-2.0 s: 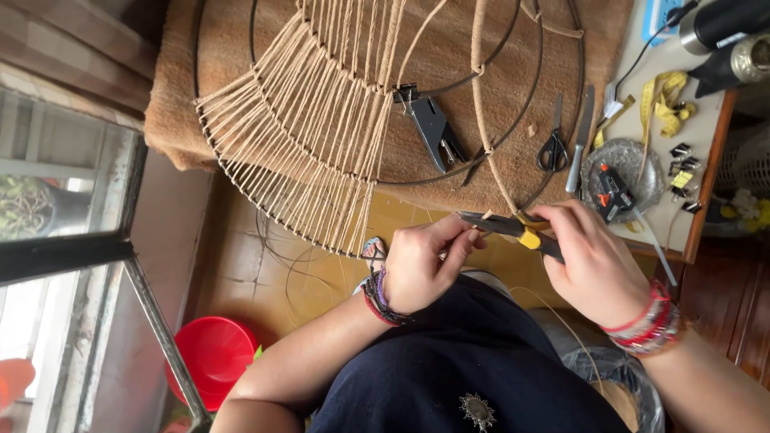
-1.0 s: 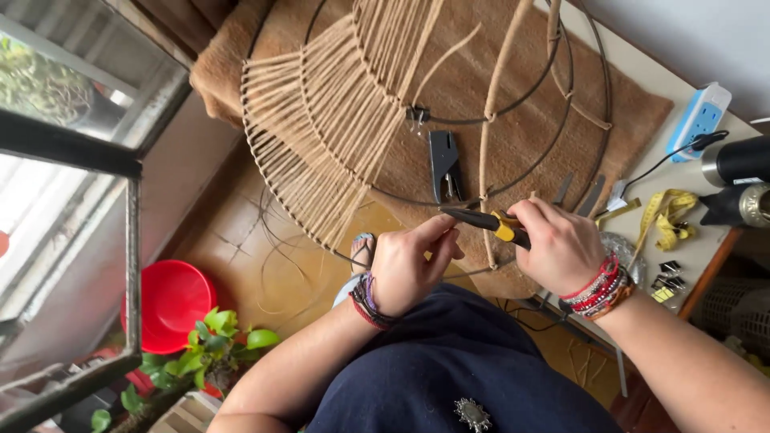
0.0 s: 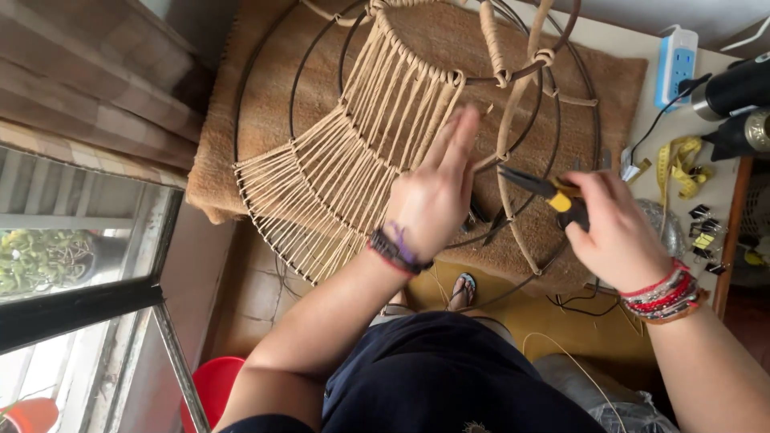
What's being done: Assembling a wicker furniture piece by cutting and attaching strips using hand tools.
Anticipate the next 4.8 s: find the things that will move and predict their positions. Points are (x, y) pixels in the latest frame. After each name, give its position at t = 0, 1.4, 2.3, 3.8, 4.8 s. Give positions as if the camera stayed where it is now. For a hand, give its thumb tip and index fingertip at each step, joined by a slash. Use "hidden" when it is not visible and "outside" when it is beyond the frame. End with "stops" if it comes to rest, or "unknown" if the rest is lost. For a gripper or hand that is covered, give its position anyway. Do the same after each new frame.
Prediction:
yellow and black pliers: (555, 194) (581, 217) hidden (554, 211) (554, 211)
black and orange hot glue gun: (637, 251) (637, 251) (637, 251) (634, 254) outside
long tan wicker cord: hidden hidden hidden (556, 182) (593, 194)
left hand: (469, 149)/(475, 109) (495, 241)/(492, 239) (466, 65)/(465, 56) (637, 252)/(633, 260) (674, 265)/(666, 257)
right hand: (574, 217)/(572, 177) (560, 248)/(576, 249) (507, 170)/(505, 156) (599, 268)/(618, 278) outside

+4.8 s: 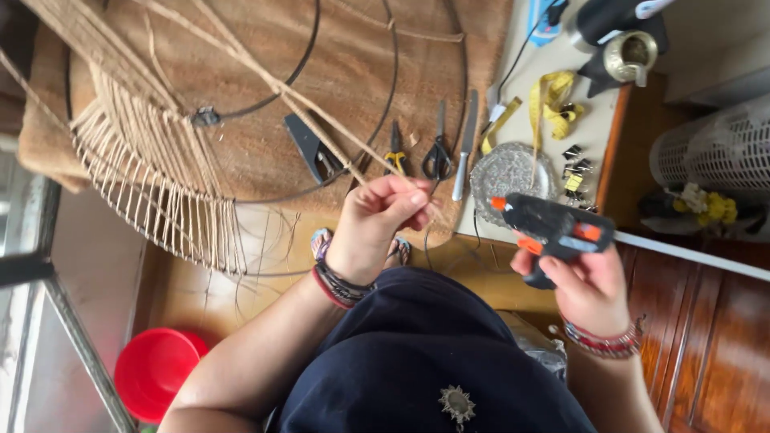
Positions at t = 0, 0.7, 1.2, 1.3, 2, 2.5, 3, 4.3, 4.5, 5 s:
black and orange hot glue gun: (553, 229) (526, 250) (524, 248) (526, 247) (526, 245) (529, 252) (526, 211) (499, 197) stops
long tan wicker cord: (331, 121) (335, 135) (336, 134) (335, 133) (335, 132) (335, 132) (328, 124) (248, 68) (241, 57) (163, 33)
short tan wicker cord: (155, 58) (155, 58) (155, 58) (155, 58) (155, 58) (155, 58) (155, 58) (155, 58) (149, 84) (135, 149)
left hand: (425, 197)/(426, 189) (433, 213)/(427, 216) (436, 213)/(429, 213) (436, 211)/(430, 213) (437, 211)/(430, 212) (437, 211)/(430, 212) (439, 199)/(432, 198) (146, 97)/(130, 54) (153, 52)/(172, 47) (125, 152)/(133, 158)
right hand: (541, 262)/(535, 234) (536, 265)/(539, 257) (534, 264)/(551, 252) (535, 263)/(553, 251) (535, 260)/(553, 250) (537, 266)/(558, 259) (527, 215)/(506, 240) (271, 158)/(267, 157) (258, 136)/(255, 135) (204, 86)/(205, 87)

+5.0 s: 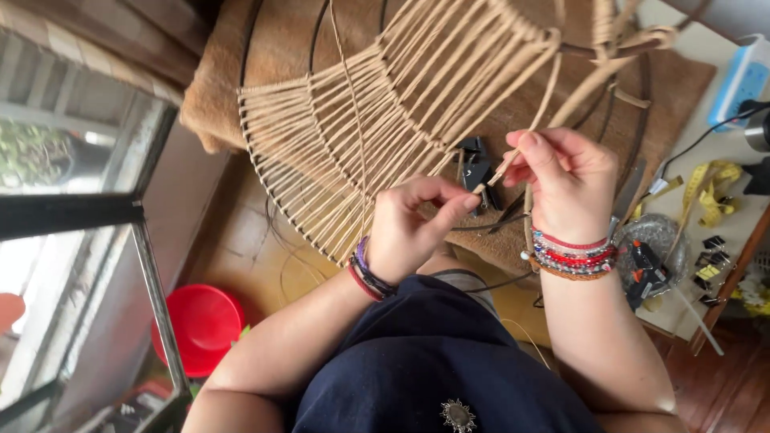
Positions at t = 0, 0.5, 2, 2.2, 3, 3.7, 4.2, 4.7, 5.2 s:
yellow and black pliers: hidden hidden hidden hidden (546, 204) (542, 221) (532, 213) (536, 211) (546, 211)
long tan wicker cord: (549, 90) (540, 97) (561, 98) (556, 102) (520, 112) (539, 107) (540, 109) (543, 108) (549, 111)
short tan wicker cord: (474, 194) (484, 184) (502, 187) (503, 188) (495, 192) (500, 187) (501, 185) (493, 193) (487, 200)
left hand: (478, 200)/(473, 203) (483, 193)/(476, 203) (501, 193)/(503, 187) (503, 193)/(504, 189) (496, 195)/(497, 196) (500, 194)/(497, 195) (500, 189)/(496, 195) (502, 177)/(494, 182) (474, 191)/(453, 206)
right hand: (527, 136)/(517, 134) (519, 138)/(516, 137) (529, 151)/(521, 149) (524, 153)/(517, 151) (523, 227)/(556, 219) (561, 249)/(556, 205) (559, 225)/(547, 204) (566, 226)/(548, 202) (575, 227)/(558, 204)

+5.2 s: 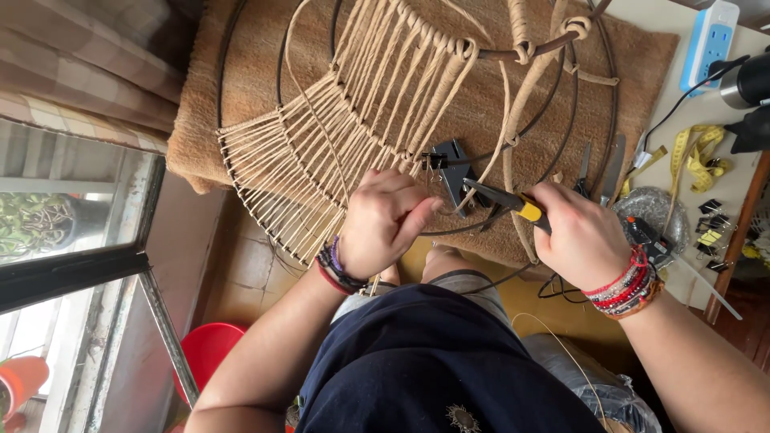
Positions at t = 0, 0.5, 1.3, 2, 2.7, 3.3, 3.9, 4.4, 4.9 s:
yellow and black pliers: (521, 207) (520, 204) (515, 198) (516, 208) (512, 205) (507, 211) (575, 206) (542, 184) (542, 184)
dark grey staple gun: (456, 172) (456, 172) (456, 172) (456, 172) (456, 172) (456, 172) (456, 172) (464, 174) (452, 240)
long tan wicker cord: (505, 111) (504, 105) (511, 103) (503, 106) (503, 107) (484, 111) (463, 104) (465, 110) (475, 105)
short tan wicker cord: (461, 204) (463, 201) (468, 194) hidden hidden hidden (450, 184) (444, 184) (439, 183)
left hand: (436, 202)/(421, 218) (468, 204)/(464, 195) (465, 199)/(464, 197) (462, 196)/(462, 199) (471, 197)/(467, 189) (482, 186)/(470, 190) (437, 175)/(441, 198) (437, 232)/(448, 240) (439, 239)/(445, 233)
right hand: (551, 218)/(531, 198) (546, 217)/(532, 188) (546, 209)/(529, 180) (543, 230)/(529, 193) (536, 211)/(525, 189) (527, 220)/(522, 197) (558, 221)/(574, 224) (463, 241)/(469, 213) (451, 263)/(471, 241)

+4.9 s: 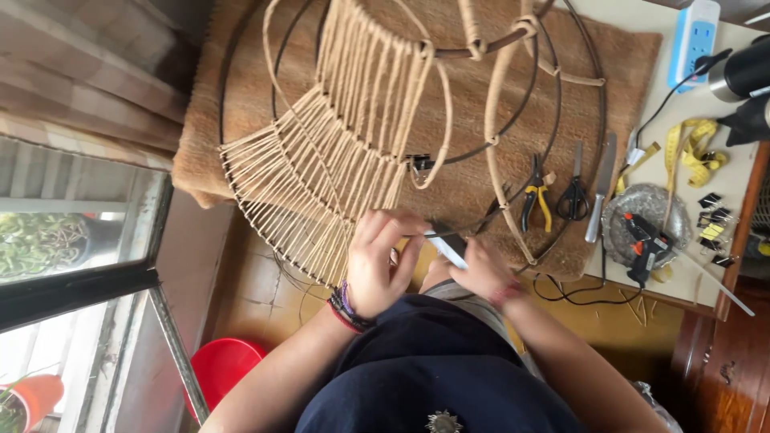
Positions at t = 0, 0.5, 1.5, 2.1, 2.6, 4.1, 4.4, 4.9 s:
dark grey staple gun: (448, 245) (530, 231) (460, 183) (449, 180) (509, 201) (470, 192) (472, 192) (493, 193)
long tan wicker cord: (448, 108) (449, 107) (451, 93) (448, 102) (446, 107) (465, 104) (457, 104) (456, 104)
short tan wicker cord: (419, 184) (425, 179) (415, 166) (415, 167) (422, 178) hidden hidden (426, 179)
left hand: (422, 237)/(428, 231) (428, 182)/(438, 188) (403, 177)/(407, 184) (406, 173)/(412, 185) (426, 182)/(434, 164) (419, 185)/(417, 188) (416, 182)/(415, 190) (417, 183)/(422, 181)
right hand: (449, 269)/(468, 247) (505, 250)/(515, 240) (462, 195)/(473, 174) (451, 202)/(460, 170) (496, 231)/(500, 216) (488, 209)/(491, 176) (490, 193)/(501, 190) (499, 216)/(510, 179)

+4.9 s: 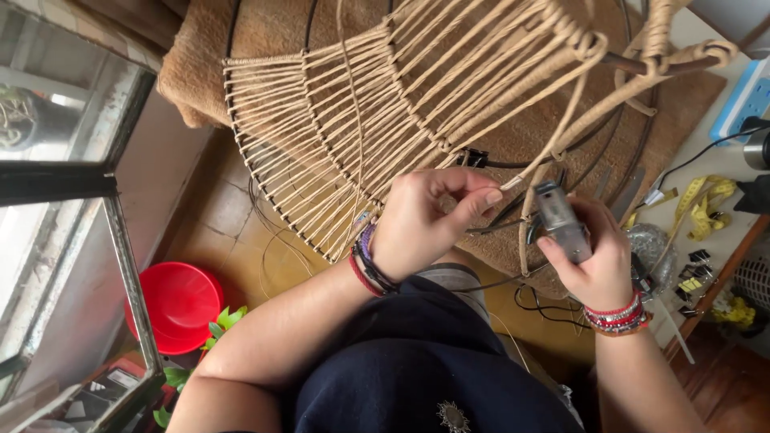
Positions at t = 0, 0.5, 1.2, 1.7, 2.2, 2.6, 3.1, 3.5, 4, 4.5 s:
yellow and black pliers: (559, 196) (559, 196) (559, 196) (556, 214) (550, 257) (546, 258) (545, 261) (543, 265) (546, 266) (559, 249)
dark grey staple gun: (562, 223) (616, 209) (529, 124) (517, 133) stops
long tan wicker cord: (568, 114) (557, 118) (537, 125) (566, 115) (574, 122) (581, 124) (588, 126) (592, 128) (601, 124) (591, 121)
left hand: (496, 196)/(497, 191) (529, 205)/(532, 190) (531, 198)/(528, 206) (542, 207)/(539, 201) (541, 207)/(535, 215) (548, 199)/(541, 207) (560, 205)/(554, 202) (563, 204)/(563, 196) (554, 193)/(553, 204) (550, 196)/(548, 199)
right hand: (544, 239)/(568, 204) (577, 235)/(575, 235) (518, 151)/(529, 138) (546, 223)/(548, 227) (555, 293)/(578, 255) (548, 298)/(575, 259) (546, 299)/(566, 265) (543, 304)/(549, 274) (557, 292)/(568, 268) (567, 277)/(598, 239)

